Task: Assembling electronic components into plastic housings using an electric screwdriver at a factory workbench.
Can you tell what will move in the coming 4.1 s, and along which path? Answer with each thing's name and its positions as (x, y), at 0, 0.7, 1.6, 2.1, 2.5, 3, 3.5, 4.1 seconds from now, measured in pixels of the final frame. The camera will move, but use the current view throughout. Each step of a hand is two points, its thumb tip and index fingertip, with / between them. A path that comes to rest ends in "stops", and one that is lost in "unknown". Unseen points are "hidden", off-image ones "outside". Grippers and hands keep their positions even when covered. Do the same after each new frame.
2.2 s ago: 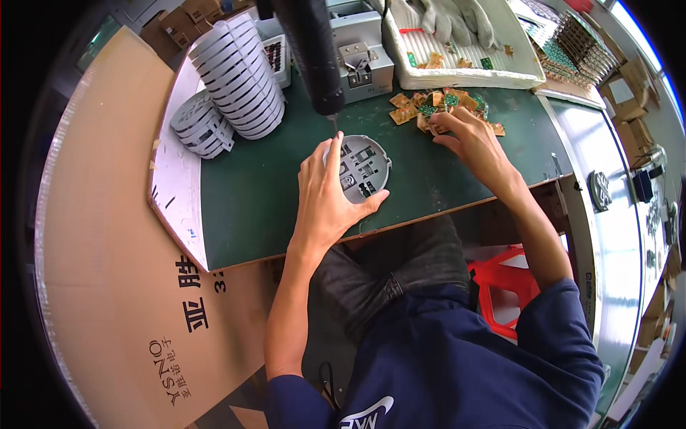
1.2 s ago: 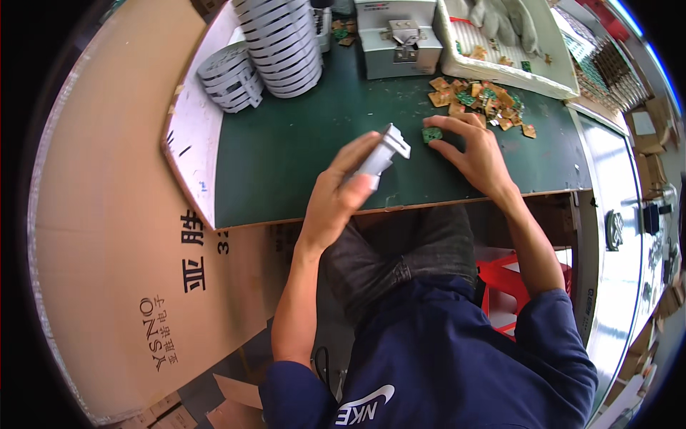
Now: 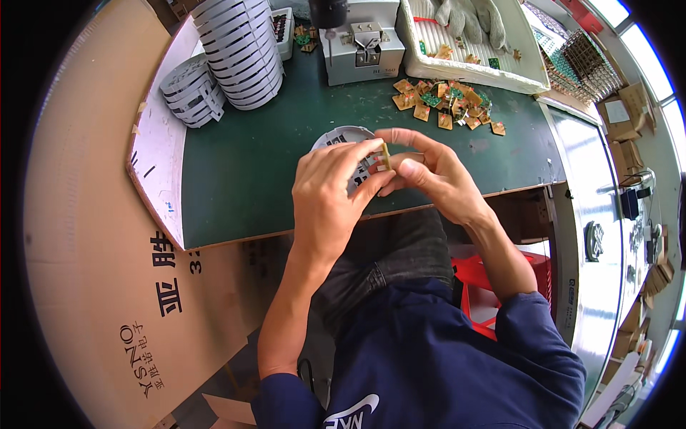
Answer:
black electric screwdriver: (328, 12) (328, 12) (328, 12) (328, 12) (328, 12) (328, 12) outside (376, 38)
round gray plastic housing: (345, 152) (345, 152) (345, 152) (349, 162) (349, 166) (354, 158) stops
small green and tan circuit board: (383, 158) (394, 161) (385, 167) (343, 133) (336, 140) (344, 134) stops
left hand: (386, 172)/(372, 139) (375, 175)/(377, 160) (377, 176)/(375, 161) (380, 185)/(317, 136) (377, 187)/(323, 136) (379, 183)/(333, 138) (375, 191)/(333, 142) (377, 190)/(336, 140)
right hand: (397, 166)/(378, 145) (397, 175)/(379, 152) (388, 183)/(373, 160) (356, 139)/(341, 119) (355, 144)/(335, 127) (378, 20)/outside outside outside

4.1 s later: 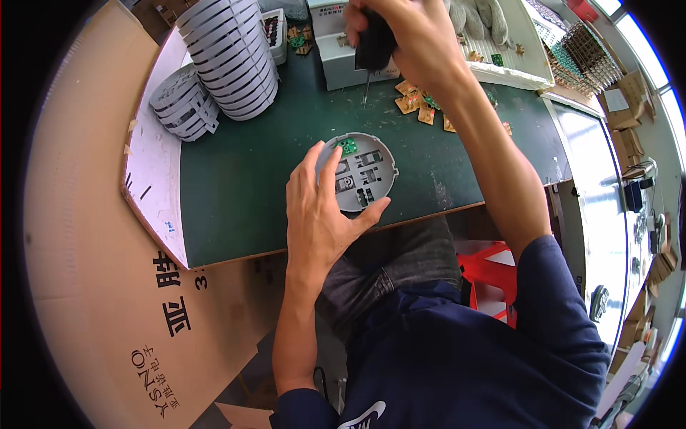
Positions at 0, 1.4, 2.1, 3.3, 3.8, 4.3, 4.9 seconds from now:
black electric screwdriver: (375, 43) (313, 45) (318, 8) stops
round gray plastic housing: (358, 172) (349, 179) (375, 182) (611, 280) stops
round gray plastic housing: hidden hidden (224, 4) (353, 162) (317, 179) (301, 182) (272, 423)
small green and tan circuit board: hidden hidden (516, 133) (498, 124) (480, 101) (421, 149) (425, 133)
left hand: (382, 200)/(336, 150) (382, 193)/(332, 147) outside/(226, 12) (372, 187)/(332, 121) (246, 177)/(328, 137) (237, 188)/(309, 144) outside/(261, 425)
right hand: outside (270, 70)/(271, 41) (348, 217)/(341, 150) (497, 136)/(496, 118) (502, 118)/(486, 109) (423, 159)/(410, 135) (428, 143)/(415, 125)

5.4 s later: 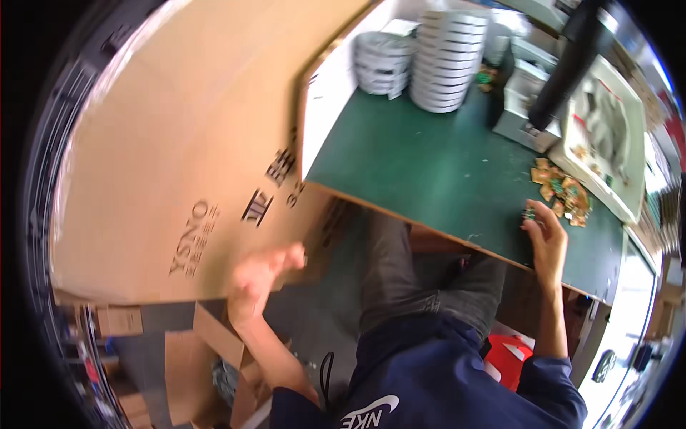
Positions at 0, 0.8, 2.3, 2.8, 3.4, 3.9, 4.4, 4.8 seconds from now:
round gray plastic housing: hidden outside (501, 189) (498, 182) (492, 188) stops
small green and tan circuit board: (528, 214) (532, 216) (540, 208) (524, 212) (496, 166) (490, 167) (493, 167) (498, 169)
left hand: (249, 284)/(281, 243) outside (513, 219)/(510, 178) (504, 218)/(509, 207) (499, 215)/(480, 154) (497, 217)/(482, 162) stops
right hand: (529, 222)/(530, 201) (525, 224)/(529, 206) (531, 220)/(535, 195) (513, 225)/(519, 200) (497, 176)/(495, 156) (494, 177)/(493, 156) (510, 166)/(509, 147) (564, 28)/(535, 17)

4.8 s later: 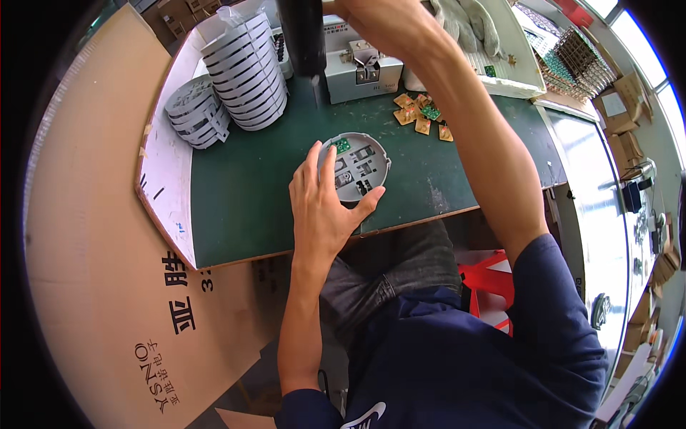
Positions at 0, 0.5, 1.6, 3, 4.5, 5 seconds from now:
black electric screwdriver: (303, 34) (370, 19) (350, 55) (333, 68) (311, 34) (311, 34)
round gray plastic housing: (355, 166) (350, 168) (347, 166) (344, 165) (449, 195) (581, 194)
round gray plastic housing: (233, 35) (233, 35) (233, 35) hidden (202, 7) (350, 170)
small green and tan circuit board: (342, 146) (339, 148) (341, 148) (342, 147) (403, 183) hidden
left hand: (376, 190)/(328, 150) (378, 194)/(327, 152) (378, 192)/(328, 150) (379, 193)/(329, 149) (200, 17)/(190, 25) (381, 197)/(340, 132)
right hand: outside outside (304, 30)/(306, 25) (285, 64)/(304, 67) (441, 216)/(432, 204) (602, 192)/(611, 192)

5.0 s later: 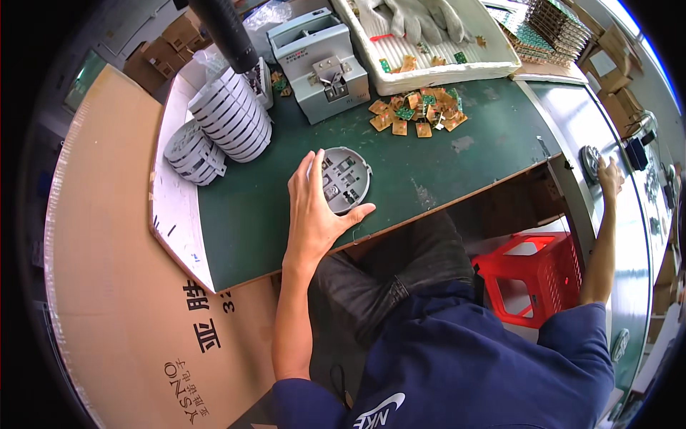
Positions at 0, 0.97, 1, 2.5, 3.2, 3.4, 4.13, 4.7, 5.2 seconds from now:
black electric screwdriver: (225, 30) (225, 30) (225, 30) (225, 30) (225, 30) (225, 30) (225, 30) (225, 30) (241, 62)
round gray plastic housing: (591, 164) (596, 263) stops
round gray plastic housing: (342, 179) (300, 208) (299, 208) (346, 185) (346, 185) (346, 185) (356, 179) stops
small green and tan circuit board: hidden (432, 133) (432, 135) (364, 167) (383, 170) (385, 177) (347, 152) stops
left hand: (376, 200)/(328, 145) (252, 209)/(310, 167) (251, 209)/(311, 167) (361, 166)/(358, 149) (366, 186)/(362, 171) (369, 188)/(366, 177) (388, 192)/(326, 155) (387, 194)/(339, 162) (389, 192)/(342, 160)
right hand: (612, 159)/(621, 157) (434, 141)/(428, 125) (434, 144)/(428, 128) (383, 176)/(363, 154) (391, 181)/(371, 159) (393, 182)/(374, 162) (359, 155)/(345, 140) (352, 132)/(341, 98) (214, 29)/(229, 22)

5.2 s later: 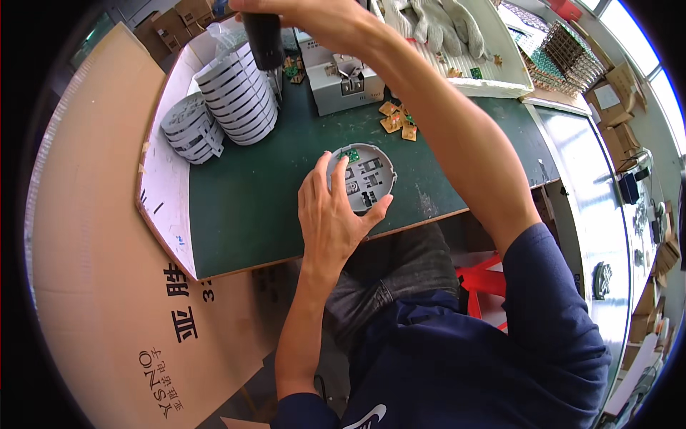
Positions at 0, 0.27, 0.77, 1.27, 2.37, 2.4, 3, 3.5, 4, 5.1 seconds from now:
black electric screwdriver: (264, 35) (342, 16) (348, 40) (344, 73) (325, 68) (325, 65) (273, 21) stops
round gray plastic housing: (360, 177) (358, 178) (357, 177) (359, 177) (360, 178) (360, 178) (354, 205) (370, 167) (381, 170) (599, 200)
small green and tan circuit board: (350, 156) (350, 157) (348, 157) (350, 157) (351, 157) (351, 156) (342, 169) hidden hidden hidden
left hand: (385, 197)/(341, 159) (385, 200)/(340, 161) (386, 200)/(339, 163) (384, 199)/(340, 160) (384, 201)/(338, 158) (385, 201)/(338, 157) (386, 237)/(311, 175) (281, 206)/(252, 175) (275, 184)/(272, 162) (225, 61)/(211, 62)
right hand: outside outside outside/(334, 5) (309, 69)/(320, 67) (294, 73)/(304, 63) (294, 70)/(302, 60) (386, 178)/(330, 159) (368, 200)/(343, 138) (370, 202)/(351, 139) (473, 141)/(470, 116)

